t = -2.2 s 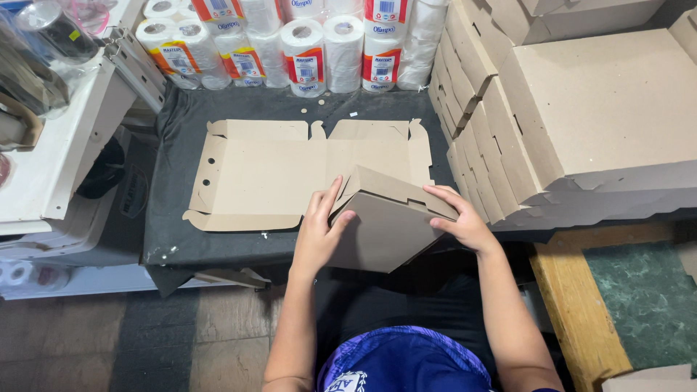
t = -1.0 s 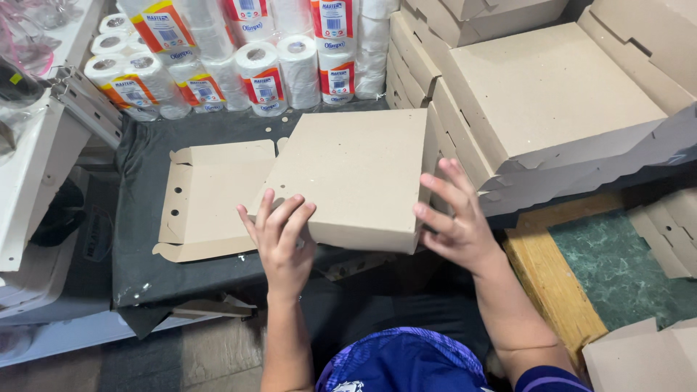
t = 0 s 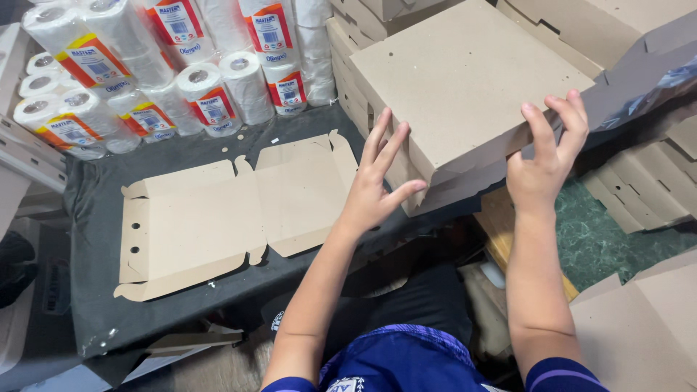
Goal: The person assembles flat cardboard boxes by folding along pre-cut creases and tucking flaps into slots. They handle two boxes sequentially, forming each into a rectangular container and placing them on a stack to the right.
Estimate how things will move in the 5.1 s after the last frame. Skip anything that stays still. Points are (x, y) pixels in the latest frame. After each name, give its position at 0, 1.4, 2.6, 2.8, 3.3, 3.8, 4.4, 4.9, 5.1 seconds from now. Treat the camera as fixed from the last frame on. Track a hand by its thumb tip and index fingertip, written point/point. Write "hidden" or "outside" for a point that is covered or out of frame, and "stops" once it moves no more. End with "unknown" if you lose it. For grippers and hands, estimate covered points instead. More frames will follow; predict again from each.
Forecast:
brown cardboard box: (468, 96) (458, 62) stops
left hand: (425, 182)/(406, 127) (349, 233)/(344, 213) (331, 230)/(333, 224) (333, 231)/(334, 226) (334, 248)/(337, 245) (335, 256)/(337, 253) stops
right hand: (537, 135)/(525, 109) (393, 207)/(392, 192) (346, 224)/(360, 190) (344, 225)/(358, 190) (349, 180)/(361, 159) (354, 171)/(350, 148) (355, 147)/(356, 143) (346, 146)/(340, 150) (345, 154)/(346, 158)

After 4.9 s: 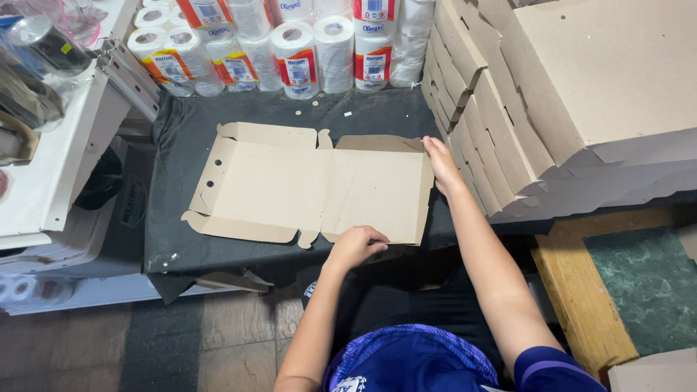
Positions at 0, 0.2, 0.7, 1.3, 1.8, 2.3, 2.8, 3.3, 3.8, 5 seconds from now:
brown cardboard box: (316, 187) (316, 186) (316, 185) (315, 181) (329, 170) (337, 171) (366, 167) (363, 168) (359, 178) (356, 177)
left hand: (385, 247)/(388, 242) (385, 247)/(389, 242) (386, 246)/(389, 243) (356, 232)/(359, 228) (358, 186)/(363, 178) (368, 174)/(370, 164) (393, 203)/(388, 191) (338, 222)/(337, 219) (348, 213)/(344, 218) (352, 204)/(350, 217)
right hand: (424, 136)/(416, 139) (419, 145)/(419, 149) (411, 153)/(412, 140) (433, 145)/(435, 142) (389, 195)/(396, 171) (378, 198)/(386, 172) (384, 193)/(398, 172) (388, 201)/(414, 166) (383, 184)/(392, 176) (370, 191)/(392, 173)

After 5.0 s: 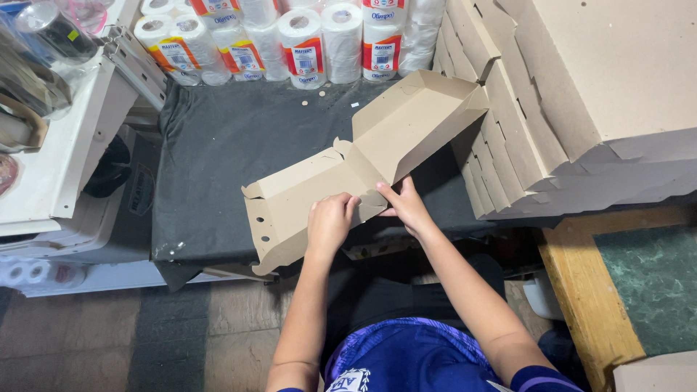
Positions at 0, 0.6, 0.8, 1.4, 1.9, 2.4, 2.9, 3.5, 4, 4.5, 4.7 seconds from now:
brown cardboard box: (362, 169) (356, 170) (357, 172) (359, 170) (344, 164) (360, 164) (370, 162) stops
left hand: (356, 196)/(354, 209) (360, 217)/(350, 209) (338, 223)/(335, 223) (346, 208)/(343, 209) (315, 233)/(310, 229) (355, 226)/(333, 187) (379, 219)/(361, 170) (388, 217)/(371, 169) stops
right hand: (376, 183)/(398, 165) (362, 201)/(385, 179) (366, 196)/(390, 178) (373, 192)/(391, 176) (381, 185)/(380, 178) (398, 197)/(394, 195) (428, 190)/(428, 175) (418, 211)/(426, 189) (416, 220)/(418, 192) stops

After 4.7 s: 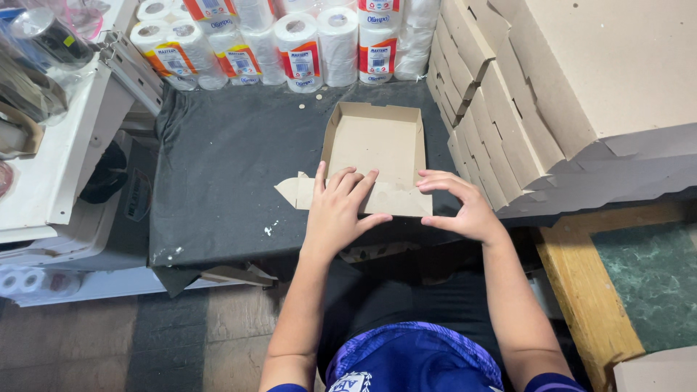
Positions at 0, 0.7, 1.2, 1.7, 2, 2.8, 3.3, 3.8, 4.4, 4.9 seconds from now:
brown cardboard box: (374, 163) (375, 161) (369, 164) (364, 172) (361, 173) (360, 175) (357, 174) (357, 174) (355, 173) (351, 175)
left hand: (390, 219)/(376, 172) (350, 196)/(327, 157) (337, 197)/(299, 179) (355, 217)/(328, 191) (351, 213)/(321, 195) (355, 222)/(328, 200) (359, 227)/(330, 203) (357, 227)/(336, 205) (352, 227)/(336, 210) (334, 212)/(301, 178)
right hand: (418, 222)/(420, 191) (434, 206)/(436, 178) (450, 193)/(440, 170) (453, 183)/(436, 166) (438, 187)/(432, 168) (413, 182)/(414, 159) (368, 218)/(350, 166) (369, 236)/(340, 178) (375, 226)/(358, 183) (381, 198)/(375, 153)

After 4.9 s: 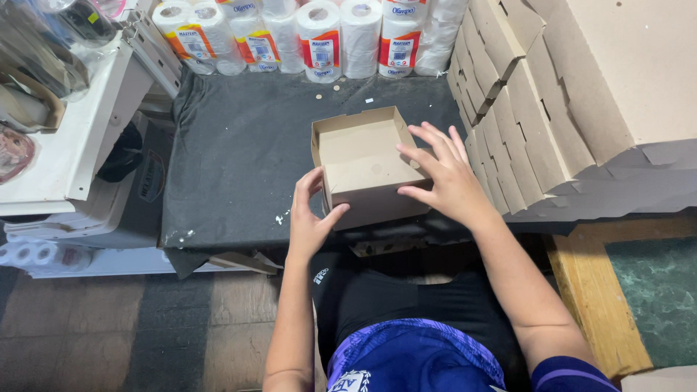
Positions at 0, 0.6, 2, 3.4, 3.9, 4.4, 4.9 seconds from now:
brown cardboard box: (368, 168) (376, 166) (373, 153) (393, 161) (397, 174) (399, 169) (393, 160)
left hand: (348, 205)/(318, 168) (344, 207)/(318, 180) (346, 206)/(326, 177) (355, 217)/(326, 170) (361, 216)/(328, 163) (364, 224)/(324, 162) (350, 231)/(317, 154)
right hand: (398, 193)/(395, 147) (424, 166)/(457, 127) (421, 177)/(426, 161) (422, 209)/(439, 164) (421, 210)/(440, 160) (437, 218)/(463, 144) (438, 219)/(447, 158)

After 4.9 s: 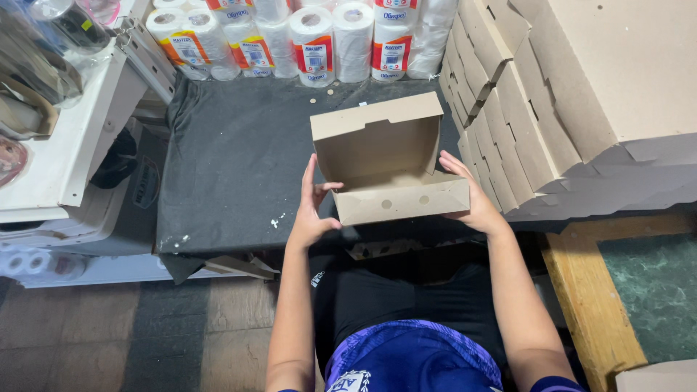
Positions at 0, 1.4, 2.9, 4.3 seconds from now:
brown cardboard box: (387, 163) (375, 133) (373, 167) (467, 151)
left hand: (345, 235)/(311, 159) (340, 178)/(331, 168) (341, 186)/(317, 172) (345, 263)/(322, 172)
right hand: (432, 221)/(440, 161) (418, 155)/(422, 152) (418, 169)/(422, 159) (546, 270)/(543, 243)

